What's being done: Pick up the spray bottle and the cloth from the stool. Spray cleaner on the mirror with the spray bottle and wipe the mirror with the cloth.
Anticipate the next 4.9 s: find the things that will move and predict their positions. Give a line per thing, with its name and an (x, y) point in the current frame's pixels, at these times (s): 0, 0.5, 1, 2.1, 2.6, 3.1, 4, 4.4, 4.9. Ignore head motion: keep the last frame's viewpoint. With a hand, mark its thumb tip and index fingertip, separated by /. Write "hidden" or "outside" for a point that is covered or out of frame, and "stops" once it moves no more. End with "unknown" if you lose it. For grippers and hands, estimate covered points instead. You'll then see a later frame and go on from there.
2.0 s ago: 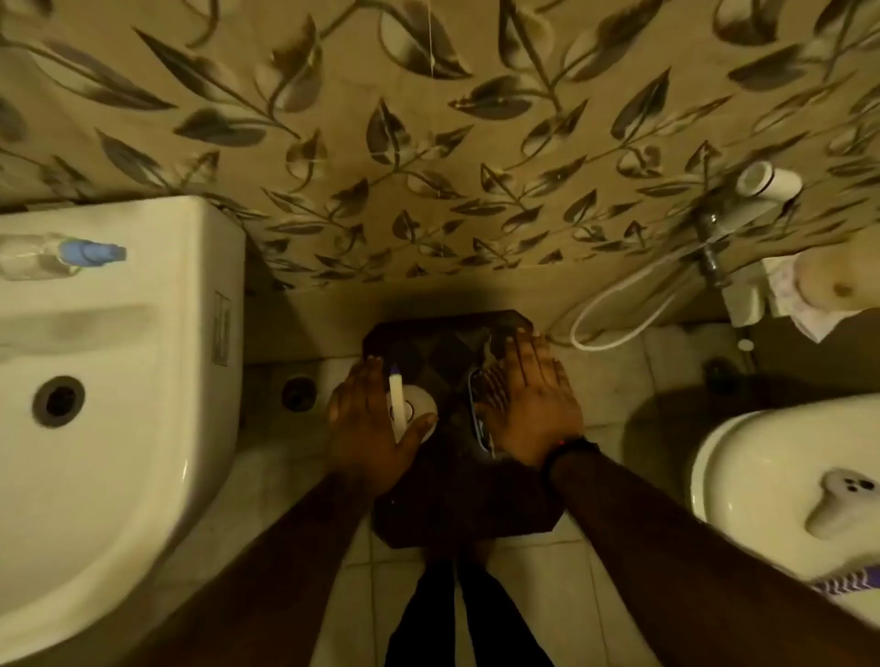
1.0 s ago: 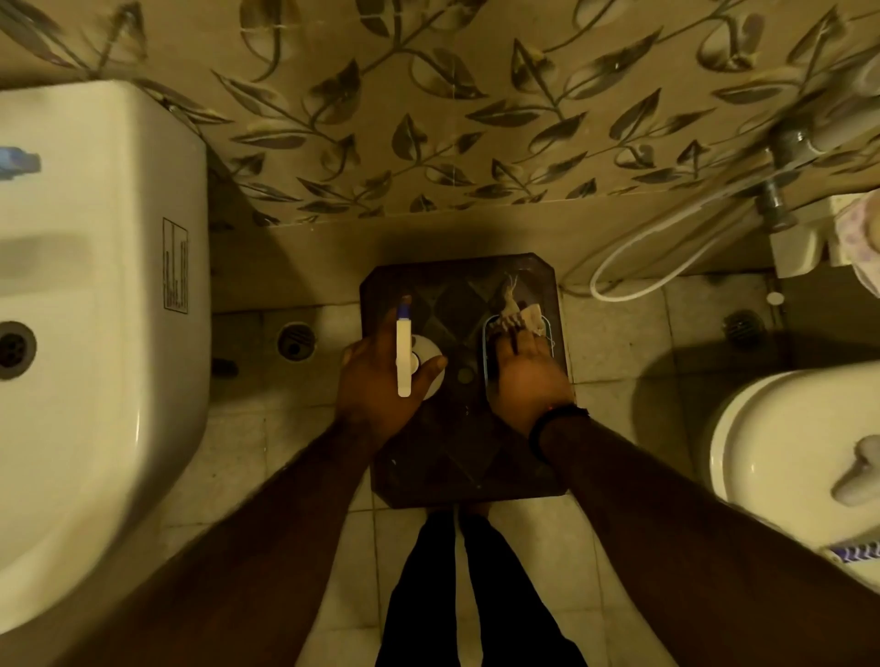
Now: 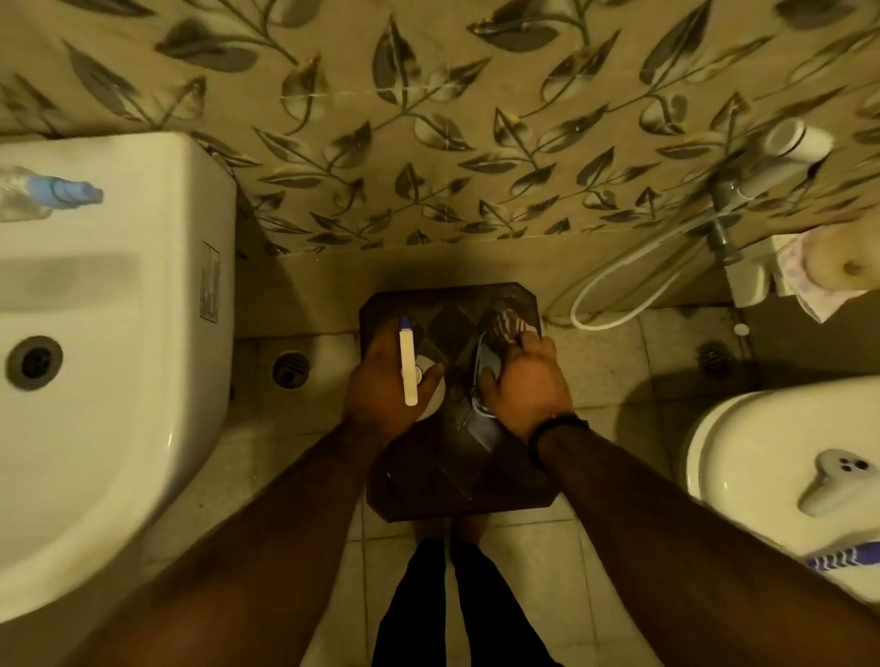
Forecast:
white spray bottle with blue nozzle: (421, 381) (375, 341) (1, 135) hidden hidden hidden hidden hidden hidden
brown checkered cloth: (510, 333) (476, 232) hidden hidden hidden hidden hidden hidden hidden
left hand: (440, 367)/(400, 322) (402, 338)/(349, 270) outside unknown
right hand: (483, 368)/(503, 351) (476, 277)/(501, 192) outside unknown

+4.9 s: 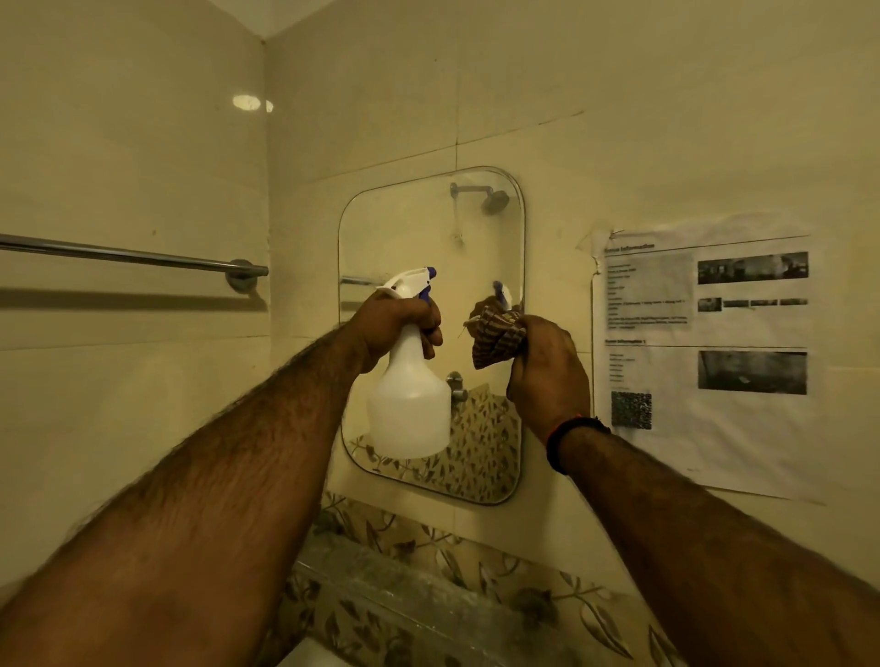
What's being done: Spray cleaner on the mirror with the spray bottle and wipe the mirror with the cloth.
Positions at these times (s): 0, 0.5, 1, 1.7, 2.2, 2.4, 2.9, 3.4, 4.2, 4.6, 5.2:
white spray bottle with blue nozzle: (408, 385) (370, 468) (363, 537) (378, 573) (353, 605) (339, 608) (303, 607) (288, 591) (301, 560) (351, 497) (366, 462)
brown checkered cloth: (496, 337) (476, 351) (515, 353) (541, 359) (532, 366) (520, 369) (489, 371) (463, 371) (434, 368) (417, 291) (424, 205)
left hand: (431, 325)/(436, 325) (400, 400)/(407, 399) (397, 466)/(409, 459) (414, 497)/(420, 488) (394, 525)/(399, 511) (379, 526)/(385, 519) (334, 519)/(337, 522) (319, 511)/(320, 511) (321, 491)/(331, 482) (371, 432)/(382, 423) (385, 403)/(385, 376)
right hand: (524, 349)/(517, 320) (494, 364)/(491, 342) (534, 372)/(538, 341) (564, 377)/(568, 347) (556, 384)/(559, 352) (550, 387)/(547, 356) (516, 391)/(518, 354) (487, 388)/(487, 355) (455, 389)/(447, 351) (450, 303)/(429, 270) (448, 214)/(425, 185)

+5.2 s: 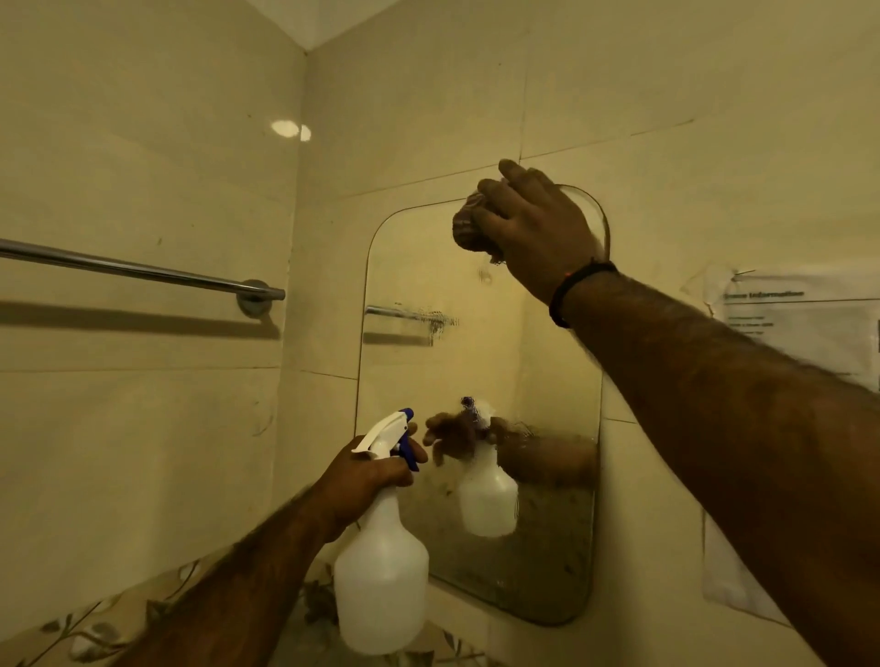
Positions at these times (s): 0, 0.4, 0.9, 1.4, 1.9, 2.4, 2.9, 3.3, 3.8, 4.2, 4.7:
white spray bottle with blue nozzle: (382, 556) (396, 542) (396, 548) (377, 613) (368, 644) outside outside outside outside outside (364, 578)
brown checkered cloth: (477, 227) (482, 219) (510, 215) (511, 274) (503, 376) (493, 465) (485, 525) (483, 580) (477, 628) (444, 469) (478, 219)
left hand: (412, 475)/(414, 435) (422, 463)/(405, 421) (415, 467)/(399, 424) (394, 528)/(376, 472) (390, 554)/(397, 532) (385, 568)/(393, 551) (392, 583)/(403, 560) (399, 601)/(408, 572) (385, 604)/(387, 580) (384, 582)/(394, 560) (398, 492)/(410, 474)
right hand: (506, 239)/(481, 202) (504, 245)/(482, 212) (525, 243)/(508, 209) (533, 307)/(506, 275) (528, 421)/(501, 378) (523, 512)/(495, 468) (517, 576)/(487, 531) (509, 632)/(480, 586) outside/(475, 650) (475, 505)/(442, 479) (497, 239)/(475, 211)

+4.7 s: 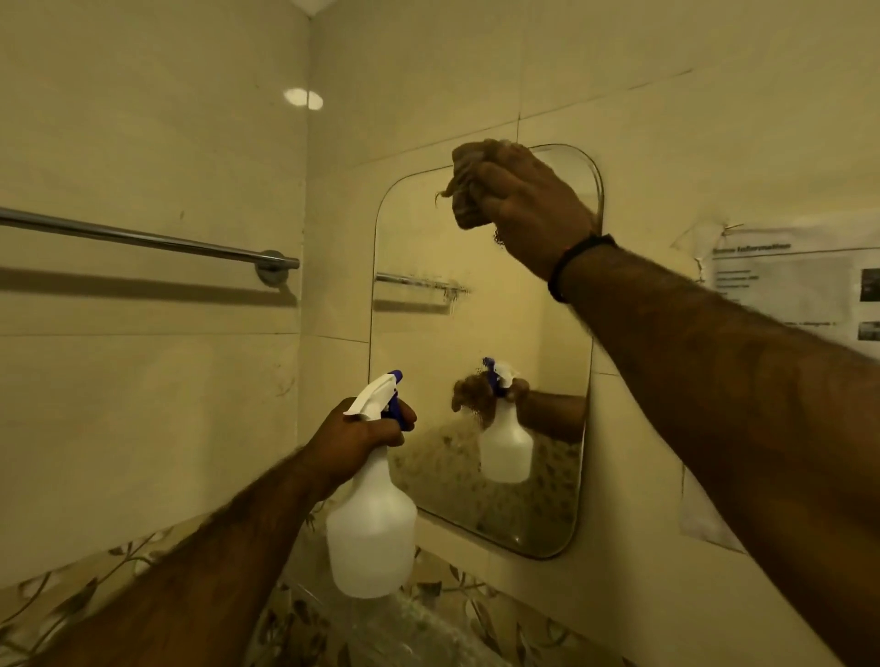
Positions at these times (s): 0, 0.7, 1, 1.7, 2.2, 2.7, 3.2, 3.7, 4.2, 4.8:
white spray bottle with blue nozzle: (371, 509) (381, 502) (388, 515) (373, 573) (363, 609) (363, 624) (358, 623) (362, 571) (371, 492) (371, 453)
brown checkered cloth: (474, 182) (464, 190) (455, 216) (435, 355) (429, 455) (433, 510) (430, 548) (418, 398) (436, 224) (441, 191)
left hand: (400, 437)/(412, 422) (409, 435)/(418, 418) (416, 445)/(423, 431) (401, 499)/(412, 484) (397, 530)/(410, 508) (399, 542)/(410, 509) (393, 545)/(405, 523) (390, 498)/(403, 478) (393, 426)/(406, 413) (394, 389)/(403, 375)
right hand: (492, 202)/(471, 174) (479, 217)/(463, 189) (472, 245)/(454, 221) (450, 392)/(429, 360) (444, 491)/(419, 456) (447, 547)/(421, 513) (440, 581)/(423, 557) (436, 425)/(407, 395) (458, 240)/(440, 212) (466, 211)/(448, 182)

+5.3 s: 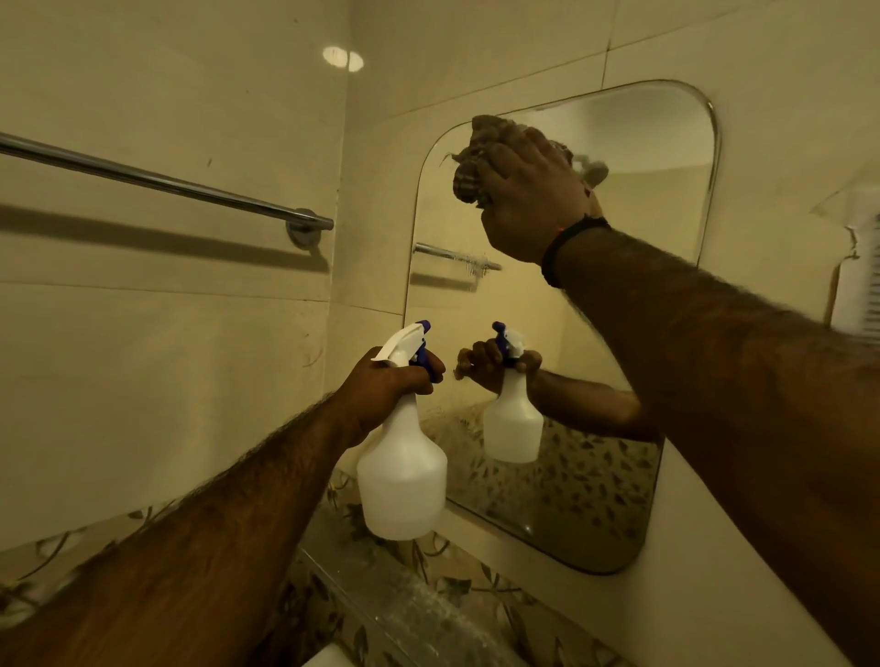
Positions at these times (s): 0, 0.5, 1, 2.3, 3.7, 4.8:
white spray bottle with blue nozzle: (401, 455) (383, 483) (372, 530) (340, 582) (354, 441) (344, 559)
brown checkered cloth: (477, 158) (435, 281) (422, 393) (411, 510) (429, 158) (394, 409)
left hand: (431, 384)/(440, 368) (410, 414)/(423, 400) (404, 452)/(416, 434) (379, 500)/(383, 473) (380, 377)/(393, 360) (378, 482)/(378, 454)
right hand: (493, 200)/(480, 162) (451, 323)/(432, 285) (431, 439)/(409, 397) (408, 535)/(388, 496) (443, 185)/(436, 164) (391, 447)/(375, 418)

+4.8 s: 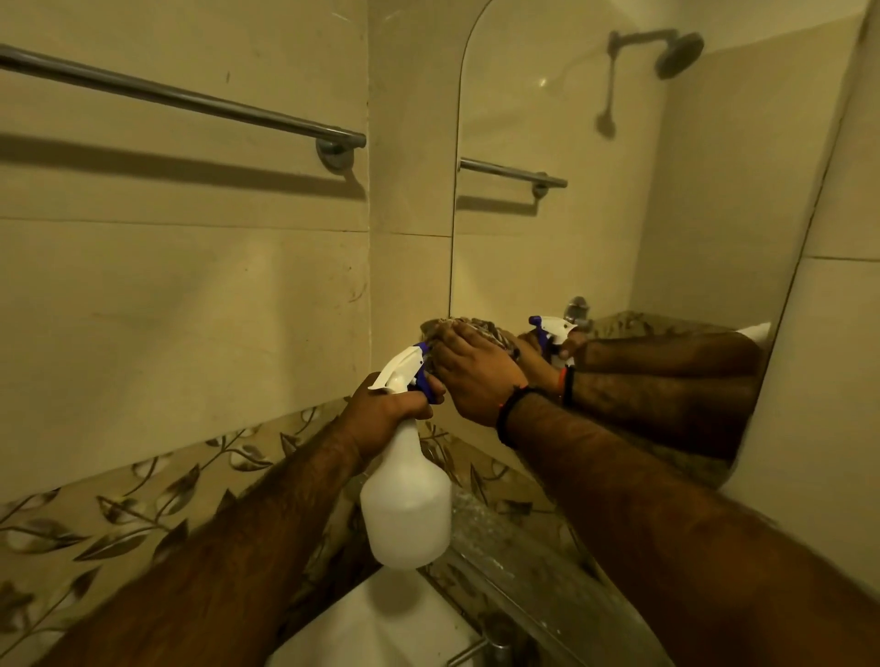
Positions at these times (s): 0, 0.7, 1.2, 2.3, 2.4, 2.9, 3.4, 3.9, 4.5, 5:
white spray bottle with blue nozzle: (406, 480) (407, 509) (408, 517) (418, 401) (413, 391) (396, 355) (408, 370) (410, 423) (418, 494) (426, 515)
brown checkered cloth: (444, 337) (457, 405) (457, 454) (471, 111) (470, 67) (489, 4) (447, 85) (441, 259) (457, 372) (487, 442)
left hand: (434, 406)/(433, 379) (440, 432)/(423, 405) (437, 438)/(444, 417) (445, 317)/(466, 292) (438, 310)/(456, 292) (418, 279)/(433, 262) (431, 297)/(441, 279) (432, 348)/(446, 336) (445, 410)/(449, 380) (451, 429)/(465, 409)
right hand: (444, 376)/(425, 348) (455, 432)/(438, 408) (481, 468)/(460, 446) (498, 130)/(473, 98) (497, 83)/(477, 56) (511, 33)/outside (458, 113)/(451, 92) (449, 287)/(432, 270) (451, 405)/(441, 379) (492, 451)/(477, 432)

